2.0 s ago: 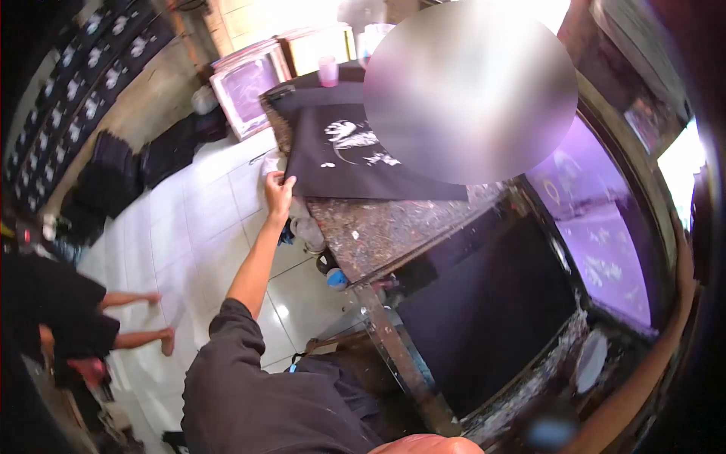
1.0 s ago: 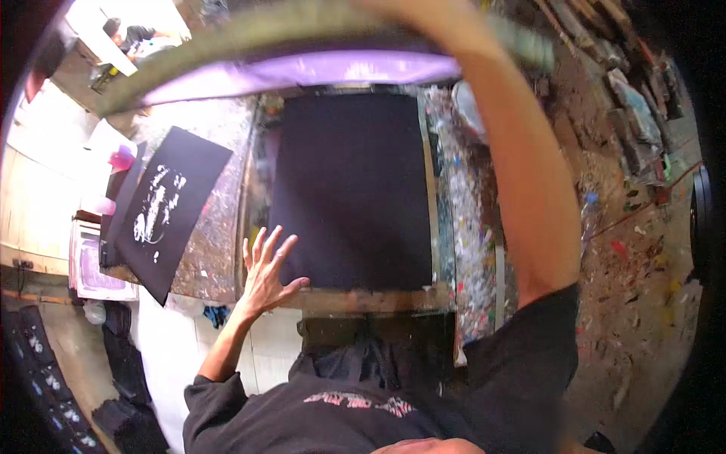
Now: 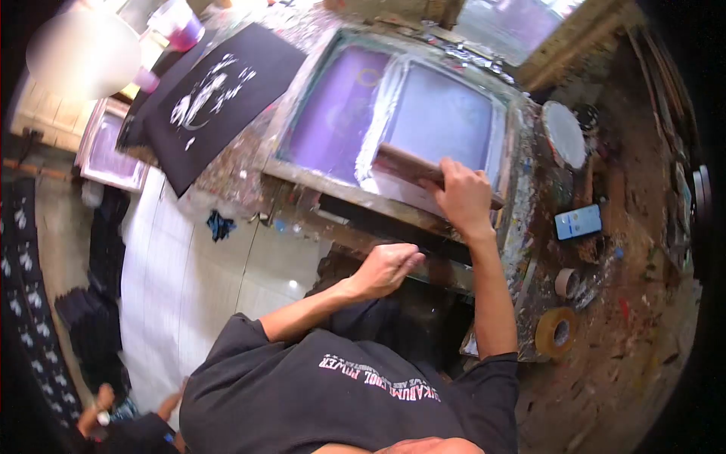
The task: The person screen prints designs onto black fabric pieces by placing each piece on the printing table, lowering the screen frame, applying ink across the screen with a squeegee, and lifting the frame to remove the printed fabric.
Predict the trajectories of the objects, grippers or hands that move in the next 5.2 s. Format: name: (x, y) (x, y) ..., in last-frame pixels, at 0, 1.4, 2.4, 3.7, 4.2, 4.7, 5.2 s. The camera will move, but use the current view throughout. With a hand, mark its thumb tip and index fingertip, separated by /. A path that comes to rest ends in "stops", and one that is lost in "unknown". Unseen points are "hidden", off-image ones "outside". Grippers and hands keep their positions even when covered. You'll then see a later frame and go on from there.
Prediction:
wooden screen frame with purple mesh: (391, 125) (391, 125) (391, 125) (398, 133) (400, 131) (440, 14) outside
wooden squeegee: (431, 174) (427, 185) (426, 192) (465, 61) (435, 194) outside outside
black fabric piece: hidden hidden hidden hidden hidden (421, 149) (398, 136)
left hand: (420, 257)/(404, 260) (209, 284)/(183, 248) (307, 185)/(302, 152) (313, 195)/(305, 153) (302, 190)/(299, 165) (396, 39)/(401, 26) (329, 26)/(320, 17)
right hand: (424, 184)/(444, 174) (426, 183)/(444, 177) (428, 184)/(427, 178) (450, 70)/(458, 68) (421, 197)/(434, 186) outside outside

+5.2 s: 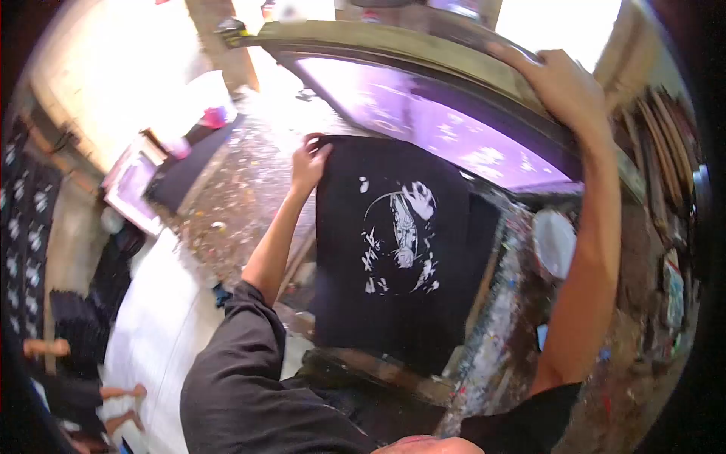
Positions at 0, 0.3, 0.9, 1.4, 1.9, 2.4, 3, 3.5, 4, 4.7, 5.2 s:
wooden screen frame with purple mesh: (437, 113) (440, 114) (438, 118) (437, 122) (392, 228) (389, 243) (389, 249) (389, 245) (389, 249) (431, 145) (462, 104)
wooden squeegee: (465, 25) hidden hidden hidden (403, 295) (437, 234) (453, 186) (425, 240) (412, 287) (470, 92) (468, 120)
black fabric piece: (391, 250) (241, 207) (234, 184) (234, 184) (234, 184) hidden hidden hidden hidden hidden hidden
black fabric piece: (481, 244) (481, 244) (481, 244) (481, 244) (481, 244) hidden hidden hidden hidden (397, 270) (320, 241)
left hand: (330, 147)/(323, 136) (148, 219)/(142, 220) unknown
right hand: (495, 54)/(538, 83) (493, 43)/(531, 69) unknown

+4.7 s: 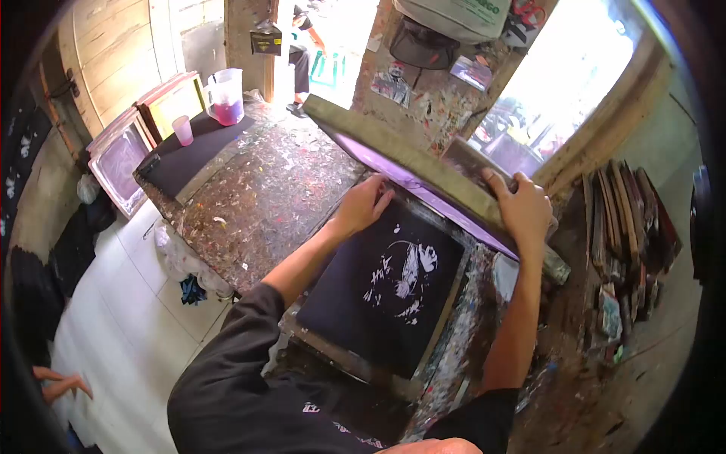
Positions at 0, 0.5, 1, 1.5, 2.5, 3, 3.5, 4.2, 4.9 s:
wooden screen frame with purple mesh: (425, 187) (453, 157) (424, 190) (370, 264) stops
wooden squeegee: (482, 168) (476, 185) (470, 203) (387, 313) (443, 287) (399, 316) (454, 267) (540, 238) (547, 261)
black fabric piece: (388, 284) (317, 253) (231, 209) (231, 209) (231, 209) (231, 209) hidden hidden hidden
left hand: (388, 202)/(379, 187) (251, 219)/(248, 217) (309, 250)/(303, 238) (333, 309)/(322, 319) (331, 311)/(316, 319) (334, 310)/(323, 309) (402, 340)/(392, 318) (532, 235)/(535, 229) (539, 254)/(544, 248)
right hand: (485, 175)/(513, 192) (517, 132)/(534, 140) (477, 208)/(504, 209) (376, 316)/(400, 317) (444, 288)/(446, 287) (394, 318)/(411, 318) (466, 263)/(447, 258) (534, 301)/(529, 312) (537, 285)/(531, 293)

